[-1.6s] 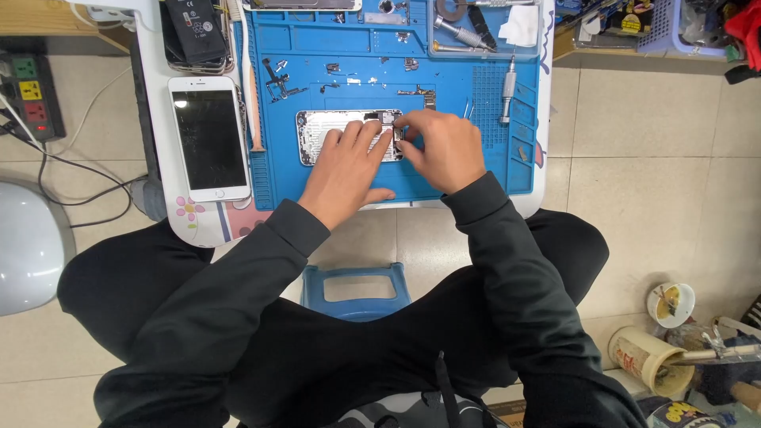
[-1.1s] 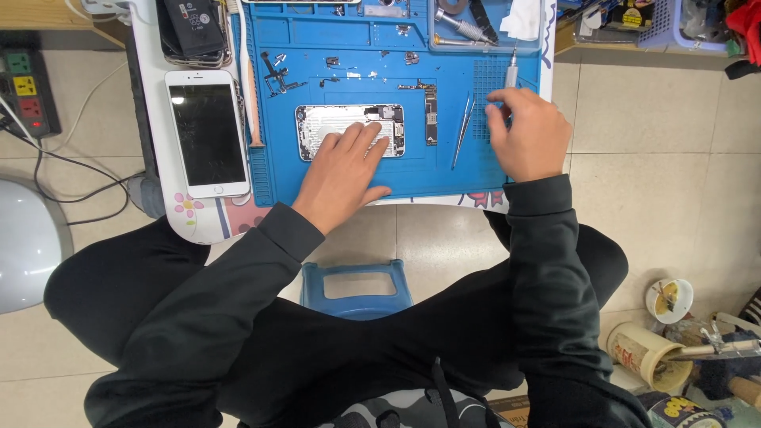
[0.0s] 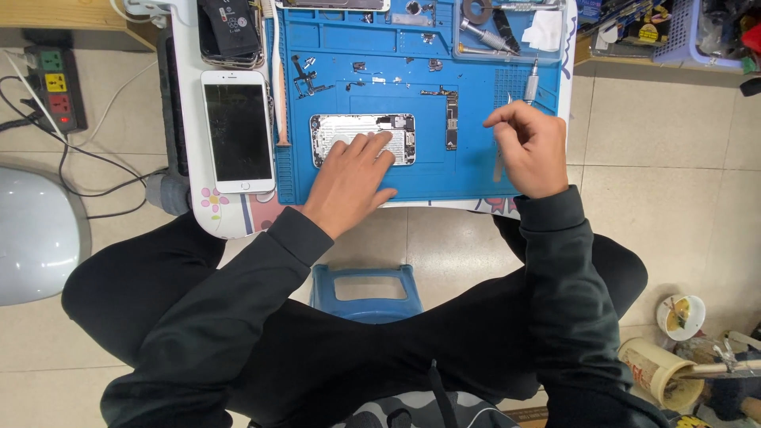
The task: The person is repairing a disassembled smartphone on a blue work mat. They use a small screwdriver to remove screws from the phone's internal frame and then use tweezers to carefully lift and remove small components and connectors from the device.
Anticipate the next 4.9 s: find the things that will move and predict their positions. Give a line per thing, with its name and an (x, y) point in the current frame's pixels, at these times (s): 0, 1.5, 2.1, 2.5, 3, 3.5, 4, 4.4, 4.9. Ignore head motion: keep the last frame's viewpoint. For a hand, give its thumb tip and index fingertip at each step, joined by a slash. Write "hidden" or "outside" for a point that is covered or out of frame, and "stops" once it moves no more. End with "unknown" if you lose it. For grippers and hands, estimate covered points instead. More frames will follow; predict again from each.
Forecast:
metal tweezers: (502, 143) (431, 118) (434, 115) (433, 113) (431, 114) (436, 119) stops
right hand: (504, 126)/(486, 126) (419, 117)/(412, 116) (419, 118)/(421, 116) (421, 112)/(425, 114) (418, 113)/(423, 117) stops

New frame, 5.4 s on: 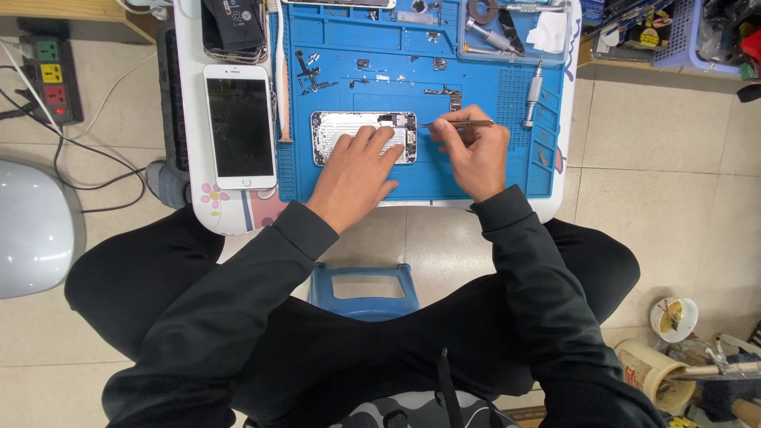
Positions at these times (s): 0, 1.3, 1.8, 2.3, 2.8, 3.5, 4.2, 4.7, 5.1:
metal tweezers: (458, 124) (463, 135) (462, 138) (468, 134) (461, 135) (512, 128) (527, 122) stops
silver precision screwdriver: (533, 95) (533, 95) (533, 95) (533, 95) (533, 95) (533, 95) (533, 95) (534, 94) (549, 73)
left hand: (392, 180)/(398, 152) (394, 182)/(400, 149) (395, 183)/(406, 142) (394, 185)/(405, 141) (394, 185)/(405, 142) (393, 185)/(405, 140) (393, 186)/(405, 140) (400, 184)/(403, 132) (401, 173)/(402, 130)
right hand: (438, 120)/(438, 123) (433, 130)/(436, 134) (434, 133)/(436, 134) (438, 128)/(438, 133) (435, 130)/(437, 133) (479, 113)/(479, 111) (491, 163)/(493, 128) (528, 93)/(553, 104) (539, 80)/(547, 77)

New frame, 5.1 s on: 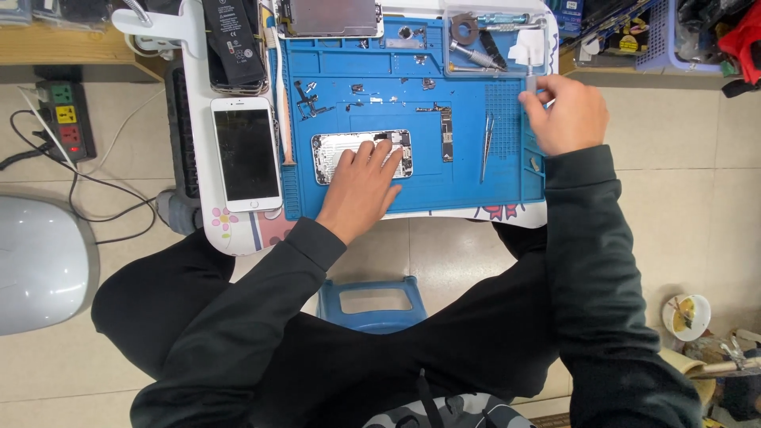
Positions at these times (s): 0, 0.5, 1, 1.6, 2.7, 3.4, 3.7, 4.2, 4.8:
silver precision screwdriver: (531, 86) (446, 134) (433, 135) (430, 135) (425, 139) (424, 141) (423, 139) (416, 137) (416, 137)
right hand: (524, 92)/(531, 89) (437, 136)/(438, 129) (416, 136)/(421, 137) (414, 139)/(418, 136) (410, 143)/(414, 140) (408, 142)/(423, 133) (420, 130)/(418, 127) (415, 131)/(414, 129) (411, 134)/(413, 131)

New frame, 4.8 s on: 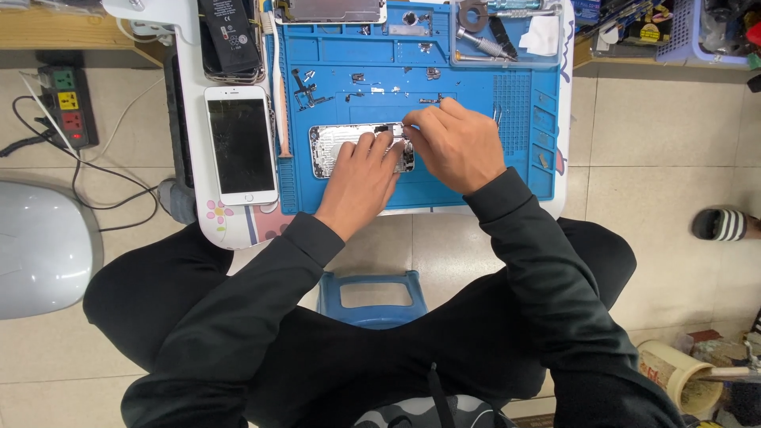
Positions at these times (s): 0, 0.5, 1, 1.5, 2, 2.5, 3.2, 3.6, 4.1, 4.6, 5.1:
silver precision screwdriver: (413, 131) (412, 130) (413, 131) (416, 129) (417, 131) (440, 133) (430, 129) (442, 124) (441, 124) (441, 121) (432, 123)
left hand: (395, 173)/(401, 146) (395, 173)/(401, 146) (395, 173)/(401, 146) (383, 174)/(386, 153) (353, 177)/(350, 126) (367, 179)/(363, 126) (369, 179)/(362, 120) (356, 176)/(359, 126) (407, 186)/(409, 150) stops
right hand: (410, 127)/(411, 123) (415, 126)/(410, 121) (413, 126)/(411, 121) (418, 124)/(415, 121) (415, 128)/(415, 124) (435, 125)/(435, 122) (434, 117)/(427, 113) (427, 120)/(428, 121) (426, 126)/(429, 127) (427, 123)/(425, 124) (419, 126)/(420, 125)

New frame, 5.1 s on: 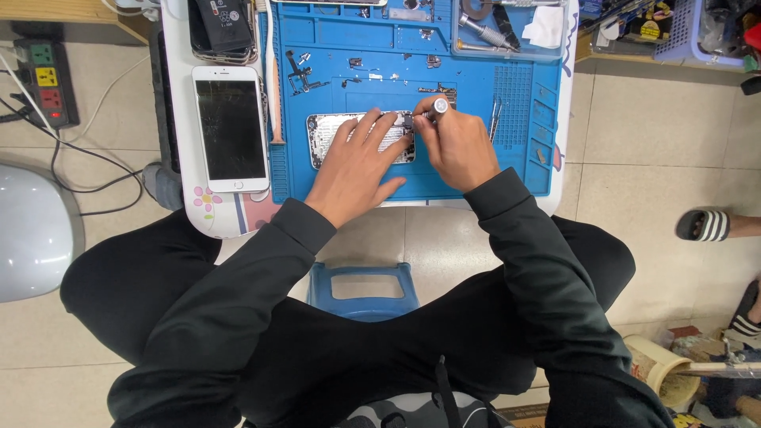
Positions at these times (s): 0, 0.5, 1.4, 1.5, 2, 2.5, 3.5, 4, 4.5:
silver precision screwdriver: (432, 113) (430, 115) (420, 118) (411, 120) (408, 120) (413, 118) (410, 120) (428, 123) (569, 60)
left hand: (403, 178)/(407, 144) (402, 178)/(405, 144) (405, 179)/(398, 132) (405, 179)/(398, 132) (405, 179)/(398, 131) (403, 180)/(403, 136) stops
right hand: (418, 116)/(420, 115) (418, 118)/(419, 117) (423, 110)/(415, 107) (415, 108)/(405, 105) (409, 111)/(405, 94) (418, 110)/(410, 97) (414, 110)/(405, 98) (429, 105)/(422, 100) (593, 53)/(578, 46)

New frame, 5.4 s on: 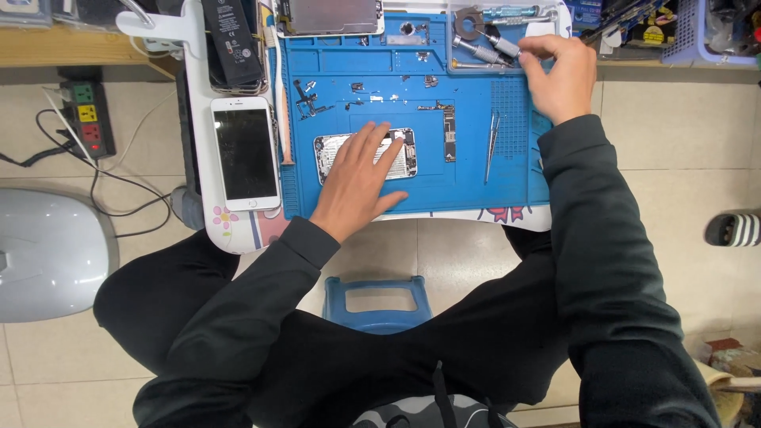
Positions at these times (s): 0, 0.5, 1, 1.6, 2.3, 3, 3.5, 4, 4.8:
metal tweezers: (491, 146) (491, 146) (492, 152) (442, 118) (442, 79) (438, 127) (422, 127) (429, 125) (431, 134)
right hand: (524, 50)/(519, 44) (528, 85)/(528, 75) (490, 146)/(497, 152) (477, 115)/(461, 104) (436, 122)/(437, 120) (420, 127)/(417, 132) stops

